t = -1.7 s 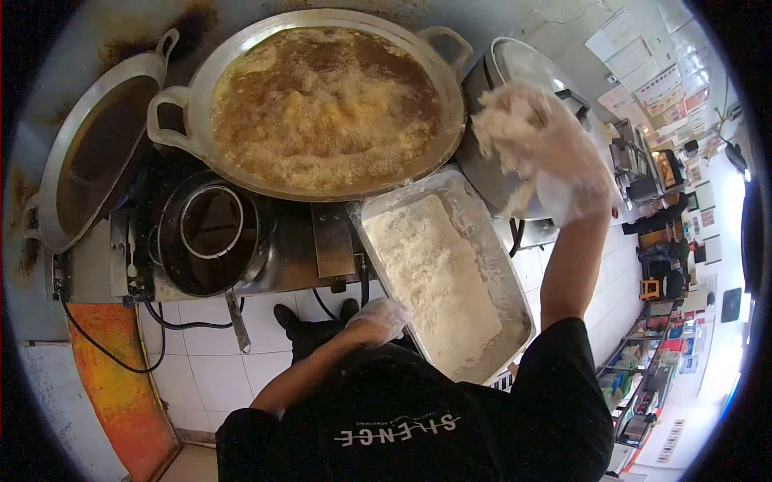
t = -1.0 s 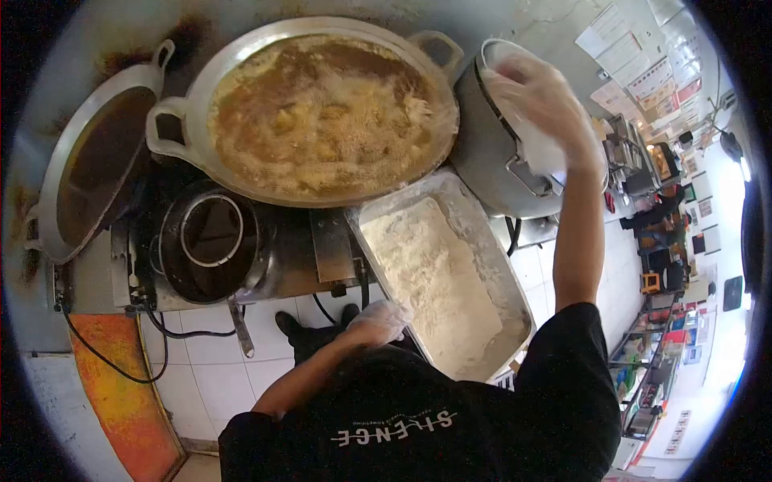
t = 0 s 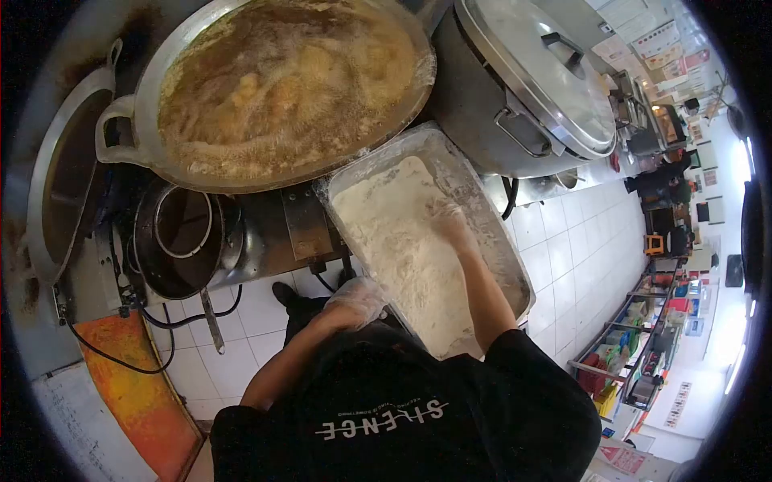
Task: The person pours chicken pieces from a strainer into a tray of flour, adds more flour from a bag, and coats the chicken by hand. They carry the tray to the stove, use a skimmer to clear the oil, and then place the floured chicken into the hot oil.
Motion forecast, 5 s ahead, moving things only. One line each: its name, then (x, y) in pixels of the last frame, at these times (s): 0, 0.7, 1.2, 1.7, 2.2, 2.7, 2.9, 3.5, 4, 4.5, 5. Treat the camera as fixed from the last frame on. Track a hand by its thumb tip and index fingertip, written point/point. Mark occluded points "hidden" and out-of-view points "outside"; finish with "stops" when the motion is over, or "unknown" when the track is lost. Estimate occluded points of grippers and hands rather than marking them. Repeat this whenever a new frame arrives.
floured chicken piece: hidden (389, 214) (414, 82) hidden hidden hidden hidden hidden hidden hidden hidden
floured chicken piece: hidden hidden hidden hidden hidden hidden hidden hidden hidden (414, 230) (443, 212)
left hand: (374, 303)/(383, 299) (377, 306)/(385, 299) (380, 302)/(379, 298) (380, 303)/(379, 303) (382, 306)/(380, 301) (388, 303)/(383, 306) (392, 300)/(384, 306) (383, 304)/(383, 304) (387, 299)/(380, 304) stops
right hand: (421, 215)/(421, 207) (394, 218)/(392, 209) (432, 90)/(421, 81) (481, 137)/(473, 129) (396, 234)/(398, 223) (415, 230)/(414, 213) (406, 251)/(409, 226) (410, 219)/(406, 202) (436, 229)/(433, 220) (414, 231)/(413, 219) (458, 208)/(454, 198)

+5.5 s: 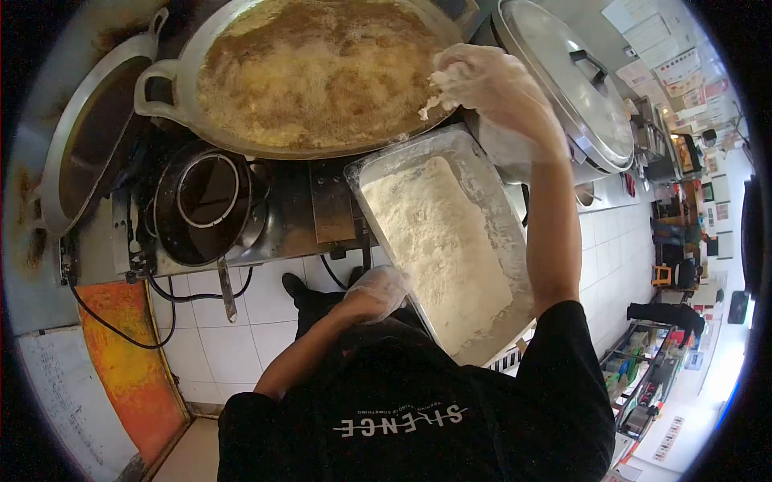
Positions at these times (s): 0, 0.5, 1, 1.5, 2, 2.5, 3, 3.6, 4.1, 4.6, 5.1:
floured chicken piece: hidden hidden hidden hidden (445, 241) (412, 211) (454, 65) hidden hidden hidden hidden
left hand: (398, 298)/(397, 294) (403, 293)/(400, 293) (403, 292)/(396, 294) (402, 294)/(398, 292) (415, 282)/(394, 295) (407, 287)/(399, 294) (401, 293)/(399, 289) (400, 292)/(398, 286) (406, 286)/(400, 290) (402, 291)/(395, 287) (409, 272)/(401, 283)
right hand: (442, 80)/(447, 67) (494, 146)/(493, 130) (416, 226)/(417, 221) (444, 249)/(445, 243) (439, 243)/(443, 237) (410, 218)/(403, 212) (469, 71)/(471, 65) (423, 251)/(435, 226) (395, 198)/(395, 192) (416, 299)/(421, 279) (506, 282)/(506, 271)

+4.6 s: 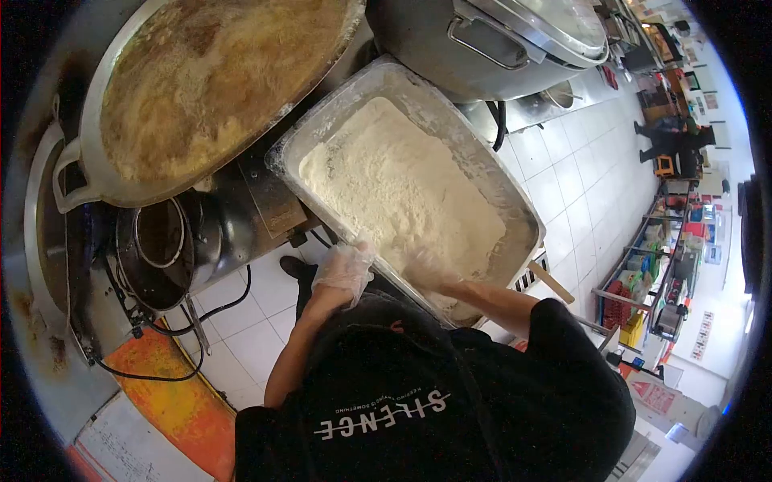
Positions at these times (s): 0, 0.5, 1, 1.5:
metal tray of flour: (405, 193) (410, 195) (426, 207) (444, 233)
left hand: (368, 262)/(361, 259) (369, 242)/(365, 255) (331, 209)/(329, 218) (356, 238)/(351, 225)
right hand: (391, 262)/(393, 237) (487, 218)/(486, 205) (509, 273)/(508, 275) (490, 306)/(487, 307)

